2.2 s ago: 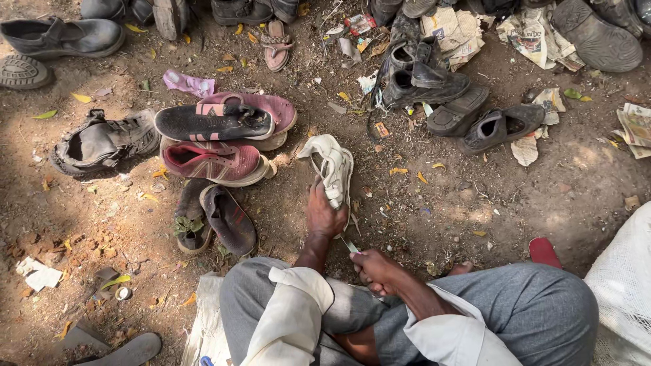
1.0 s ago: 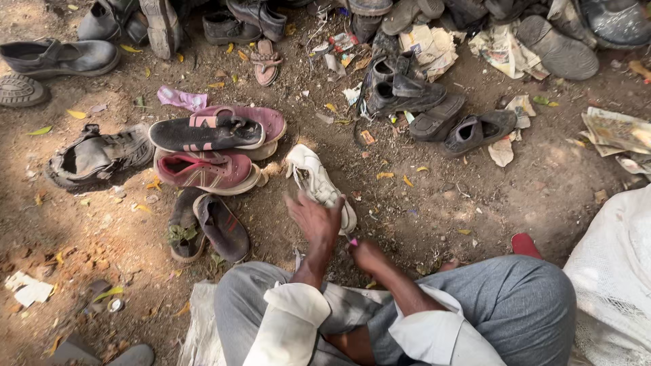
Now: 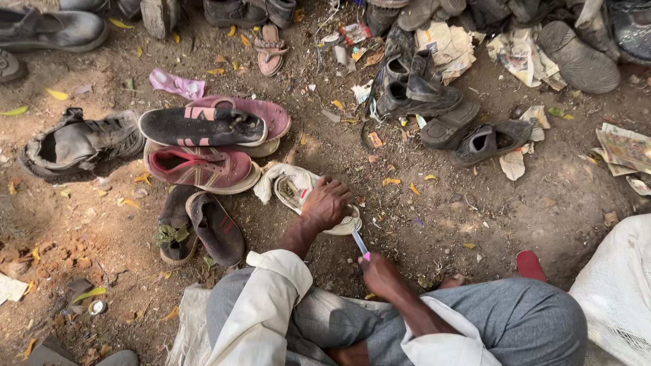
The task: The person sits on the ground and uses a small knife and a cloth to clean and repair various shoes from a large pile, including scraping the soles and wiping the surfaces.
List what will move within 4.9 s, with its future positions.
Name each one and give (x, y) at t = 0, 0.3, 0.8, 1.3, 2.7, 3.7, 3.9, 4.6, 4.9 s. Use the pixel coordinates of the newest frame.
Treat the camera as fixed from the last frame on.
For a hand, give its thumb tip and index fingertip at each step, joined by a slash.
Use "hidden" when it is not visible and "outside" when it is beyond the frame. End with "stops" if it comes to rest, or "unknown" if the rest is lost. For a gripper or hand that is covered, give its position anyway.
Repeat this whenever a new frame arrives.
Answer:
small knife with pink handle: (362, 247) (359, 250) (355, 228) (356, 244) (342, 232) (336, 250) (338, 246) (335, 262) (338, 261)
white sneaker (upper): (308, 198) (307, 200) (298, 220) (297, 219) (295, 221) (292, 219) (293, 219) (294, 224) (294, 224)
left hand: (358, 216)/(348, 203) (355, 206)/(348, 197) (352, 214)/(343, 201) (349, 200)/(343, 193) (352, 206)/(330, 186) (350, 201)/(330, 183) (349, 197)/(330, 181) (346, 189)/(329, 187) (344, 183)/(329, 178)
right hand: (362, 261)/(363, 268) (355, 255)/(356, 262) (360, 239)/(361, 243) (359, 260)/(363, 268) (343, 236)/(355, 254) (340, 258)/(348, 277) (340, 254)/(349, 271) (333, 265)/(343, 284) (335, 266)/(343, 280)

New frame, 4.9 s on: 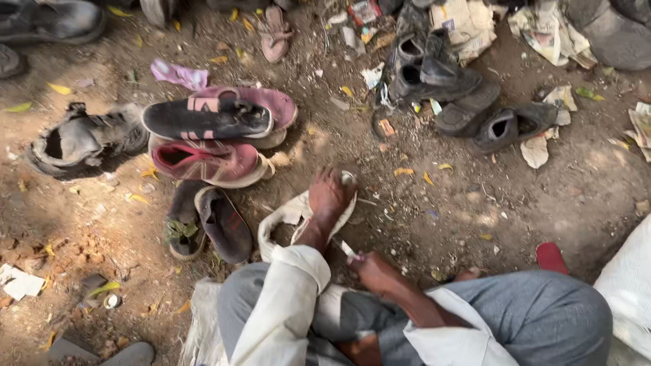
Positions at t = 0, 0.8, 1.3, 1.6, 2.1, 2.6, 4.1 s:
small knife with pink handle: (349, 252) (359, 237) (365, 227) (361, 241) (370, 244) (367, 243) (410, 227)
white sneaker (upper): (304, 215) (306, 210) (279, 206) (277, 240) (288, 233) (289, 229) hidden
left hand: (356, 174)/(340, 168) (341, 164)/(334, 176) (271, 170)/(263, 186) (323, 211)/(313, 201) (329, 219)/(328, 210) (345, 231)/(330, 208) (69, 338)/(25, 343)
right hand: (346, 258)/(353, 272) (339, 280)/(341, 285) (368, 244)/(371, 251) (368, 258)/(366, 262) (366, 247)/(367, 250) (367, 250)/(358, 249) (410, 252)/(402, 234)

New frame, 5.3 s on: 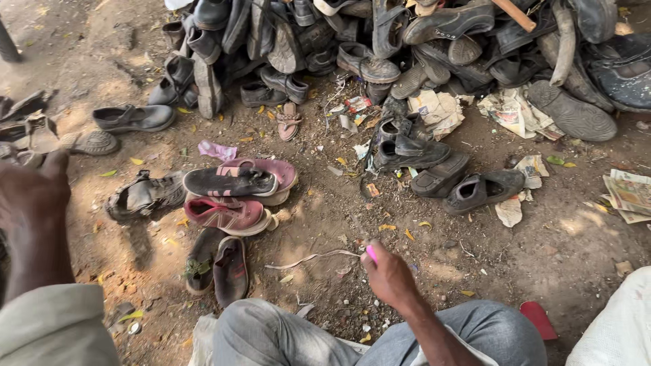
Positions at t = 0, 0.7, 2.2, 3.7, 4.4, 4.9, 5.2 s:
small knife with pink handle: (371, 252) hidden (341, 250) (355, 272) (356, 261) (350, 262) (344, 281)
dusty black lace-up shoe (upper): (412, 157) (417, 150) (344, 235) (343, 237) (341, 230) stops
left hand: (92, 163)/(44, 163) (399, 155)/(400, 138) (332, 256)/(333, 256) (341, 254)/(336, 257) (343, 247)/(341, 247) (344, 249)/(345, 245) (340, 245)/(341, 245)
right hand: (365, 257)/(367, 249) (368, 299)/(365, 295) (359, 269)/(360, 267) (367, 293)/(366, 287) (360, 271)/(359, 273) (347, 265)/(350, 279) (342, 289)/(343, 304)

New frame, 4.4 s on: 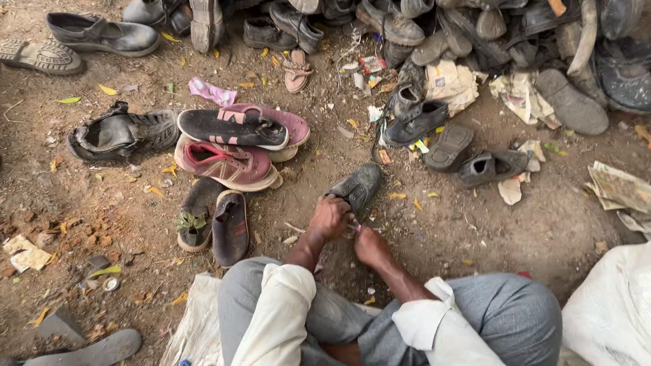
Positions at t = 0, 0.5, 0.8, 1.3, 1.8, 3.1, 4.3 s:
small knife with pink handle: (357, 227) (356, 227) (351, 245) (347, 251) (360, 242) (349, 243) (349, 249)
dusty black lace-up shoe (upper): (351, 195) (352, 195) (351, 194) (352, 196) (341, 192) (341, 188) (309, 218)
left hand: (353, 212)/(350, 212) (353, 214)/(353, 210) (348, 210)/(348, 210) (356, 218)/(354, 214) (345, 226)/(343, 225) (359, 217)/(352, 219) (347, 221)/(348, 220)
right hand: (361, 237)/(360, 238) (352, 230)/(355, 243) (349, 253)/(349, 267) (345, 257)/(339, 267) (357, 245)/(357, 256) (346, 244)/(343, 259) (349, 252)/(344, 267)

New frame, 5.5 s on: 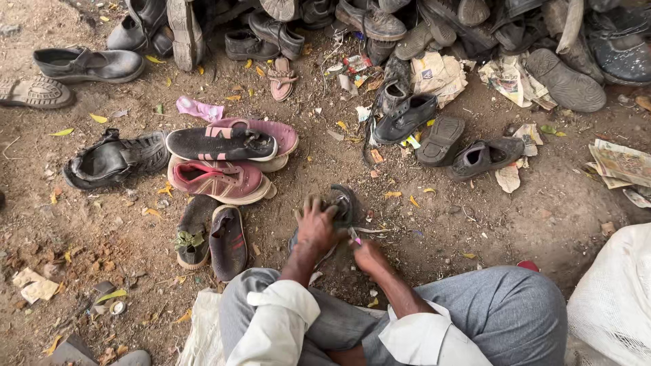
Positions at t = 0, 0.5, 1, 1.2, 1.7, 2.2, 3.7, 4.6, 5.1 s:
small knife with pink handle: (356, 238) (352, 228) (347, 239) (347, 256) (345, 267) (345, 255) (354, 253) (349, 257) (354, 233)
dusty black lace-up shoe (upper): (325, 219) (325, 216) (327, 215) (328, 217) (329, 211) (332, 211) (318, 220) (315, 214) (309, 232)
left hand: (349, 233)/(338, 208) (341, 218)/(338, 212) (339, 214)/(337, 206) (340, 213)/(334, 206) (335, 204)/(328, 205) (347, 214)/(325, 216) (348, 245)/(355, 224) (334, 204)/(334, 198) (353, 215)/(332, 194)
right hand: (355, 243)/(355, 250) (345, 233)/(346, 246) (348, 249)/(347, 257) (347, 263)/(347, 279) (349, 271)/(349, 282) (345, 256)/(346, 265) (354, 260)/(355, 266) (347, 261)/(346, 275) (354, 241)/(359, 250)

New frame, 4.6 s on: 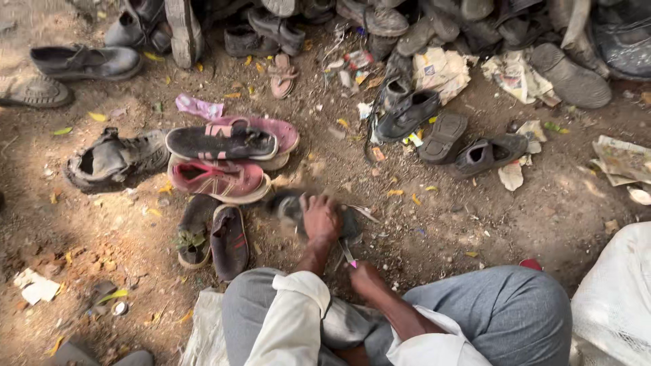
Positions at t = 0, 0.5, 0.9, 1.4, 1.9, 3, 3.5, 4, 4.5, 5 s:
small knife with pink handle: (349, 257) (354, 233) (355, 253) (343, 267) (341, 250) (345, 266) (350, 263) (337, 235) (350, 214) (349, 213)
dusty black lace-up shoe (upper): (315, 215) (309, 232) (312, 233) (310, 234) (308, 233) (324, 230) (316, 238) (311, 232) (224, 231) hidden
left hand: (334, 205)/(334, 198) (353, 215)/(332, 194) (343, 202)/(331, 197) (341, 203)/(330, 199) (348, 224)/(328, 190) (343, 203)/(323, 187) (309, 192)/(305, 188) (321, 227)/(279, 191) (234, 231)/(222, 227) (235, 271)/(236, 272)
right hand: (347, 262)/(347, 275) (354, 241)/(359, 250) (353, 258)/(357, 270) (345, 280)/(350, 287) (336, 255)/(346, 264) (339, 271)/(348, 267) (365, 276)/(365, 280) (343, 246)/(348, 254) (353, 229)/(353, 232) (353, 229)/(355, 228)

